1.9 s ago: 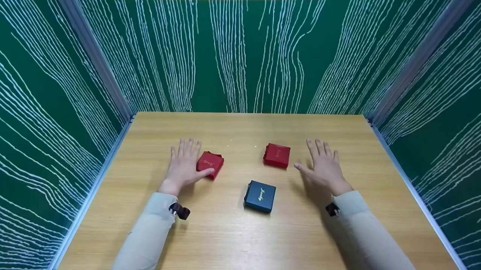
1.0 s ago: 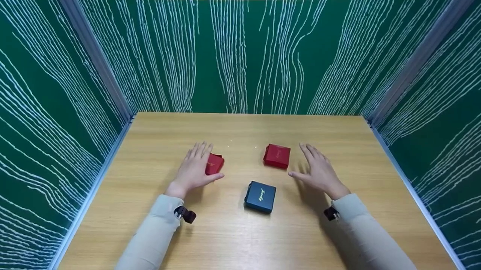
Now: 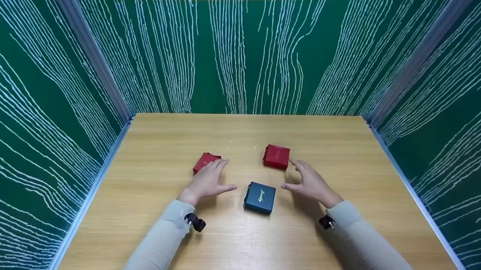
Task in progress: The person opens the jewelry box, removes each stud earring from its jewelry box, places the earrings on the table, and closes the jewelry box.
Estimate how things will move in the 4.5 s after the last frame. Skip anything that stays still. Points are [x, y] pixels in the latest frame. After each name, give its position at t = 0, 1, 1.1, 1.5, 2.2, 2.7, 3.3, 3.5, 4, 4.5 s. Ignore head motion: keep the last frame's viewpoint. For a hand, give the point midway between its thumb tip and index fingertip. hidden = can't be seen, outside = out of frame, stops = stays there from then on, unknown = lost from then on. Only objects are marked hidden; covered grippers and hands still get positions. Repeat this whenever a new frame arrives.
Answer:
dark teal jewelry box lid with gold lettering: [260, 197] [260, 197] [260, 197] [260, 197] [260, 197] [260, 196] [260, 185] [260, 182] [260, 174] [259, 170]
left hand: [242, 172] [253, 182] [254, 184] [259, 190] [261, 195] [262, 193] [262, 183] [262, 180] [260, 172] [260, 172]
right hand: [295, 170] [284, 183] [284, 184] [280, 189] [276, 197] [276, 197] [276, 185] [276, 182] [276, 174] [275, 170]

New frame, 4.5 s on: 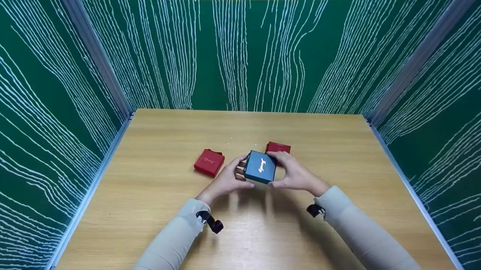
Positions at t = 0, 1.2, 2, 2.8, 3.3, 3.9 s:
dark teal jewelry box lid with gold lettering: [261, 167] [259, 171] [259, 171] [260, 168] [264, 164] [275, 158]
jewelry box base with black lining: hidden hidden hidden hidden [255, 179] [255, 170]
right hand: [276, 167] [273, 171] [268, 171] [269, 168] [273, 164] [283, 157]

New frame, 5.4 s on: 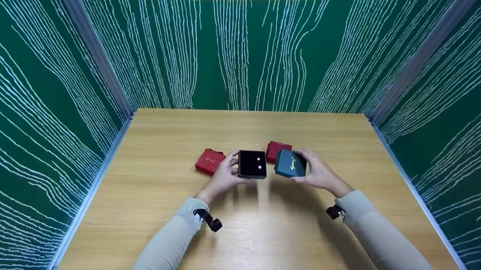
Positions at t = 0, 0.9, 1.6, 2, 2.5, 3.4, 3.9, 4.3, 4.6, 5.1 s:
dark teal jewelry box lid with gold lettering: [291, 164] [292, 179] [293, 183] stops
right hand: [300, 163] [300, 178] [302, 181] [302, 184] [302, 183] [299, 169] [293, 167] [288, 165] [285, 162] [278, 160]

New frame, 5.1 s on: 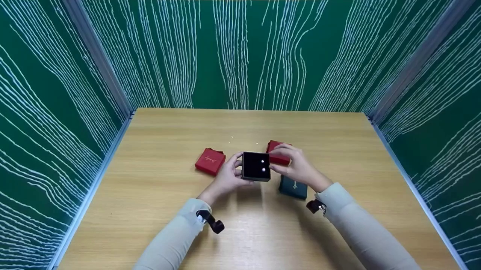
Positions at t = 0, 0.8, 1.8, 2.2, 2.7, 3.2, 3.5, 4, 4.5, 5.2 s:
jewelry box base with black lining: [256, 167] [257, 167] [256, 168] [253, 167] [249, 164] [244, 161] [241, 160] [237, 159] stops
pearl stud earring: [263, 161] [264, 163] [263, 164] [267, 161] [268, 165] [264, 174] [261, 181] [257, 191] stops
pearl stud earring: [264, 170] [265, 171] [264, 172] [260, 171] [256, 167] [251, 164] [248, 163] [245, 161] stops
left hand: [258, 166] [259, 166] [260, 167] [256, 166] [252, 163] [247, 160] [243, 160] [239, 159] stops
right hand: [278, 160] [273, 161] [272, 163] [276, 161] [277, 165] [273, 173] [270, 180] [267, 191] [268, 196] [269, 183]

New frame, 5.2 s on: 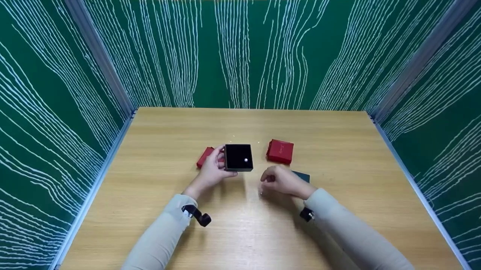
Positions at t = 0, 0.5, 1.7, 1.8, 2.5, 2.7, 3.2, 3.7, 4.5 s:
jewelry box base with black lining: [238, 157] [239, 158] [242, 158] [242, 158] [243, 160] [242, 159] [238, 158] [230, 157] [225, 157]
pearl stud earring: [246, 160] [247, 160] [250, 161] [250, 161] [250, 162] [251, 160] [259, 158] [255, 170] [244, 187]
left hand: [241, 157] [241, 158] [244, 158] [244, 158] [245, 159] [244, 159] [240, 158] [233, 158] [227, 158]
right hand: [271, 182] [274, 166] [260, 161] [259, 160] [259, 162] [259, 160] [267, 158] [264, 170] [254, 187]

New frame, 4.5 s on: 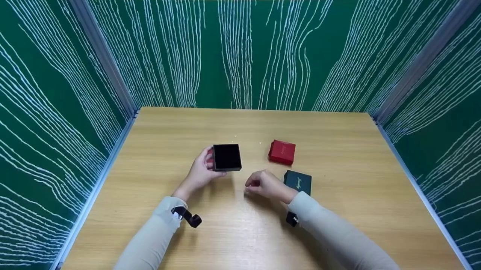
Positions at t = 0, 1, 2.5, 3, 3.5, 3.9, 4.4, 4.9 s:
jewelry box base with black lining: [227, 157] [230, 157] [236, 158] [239, 158] [241, 157] [242, 157] stops
left hand: [229, 158] [232, 158] [239, 158] [242, 158] [243, 158] [245, 158] stops
right hand: [255, 187] [253, 193] [278, 170] [289, 172] [296, 177] [301, 180] [303, 181] [302, 177]

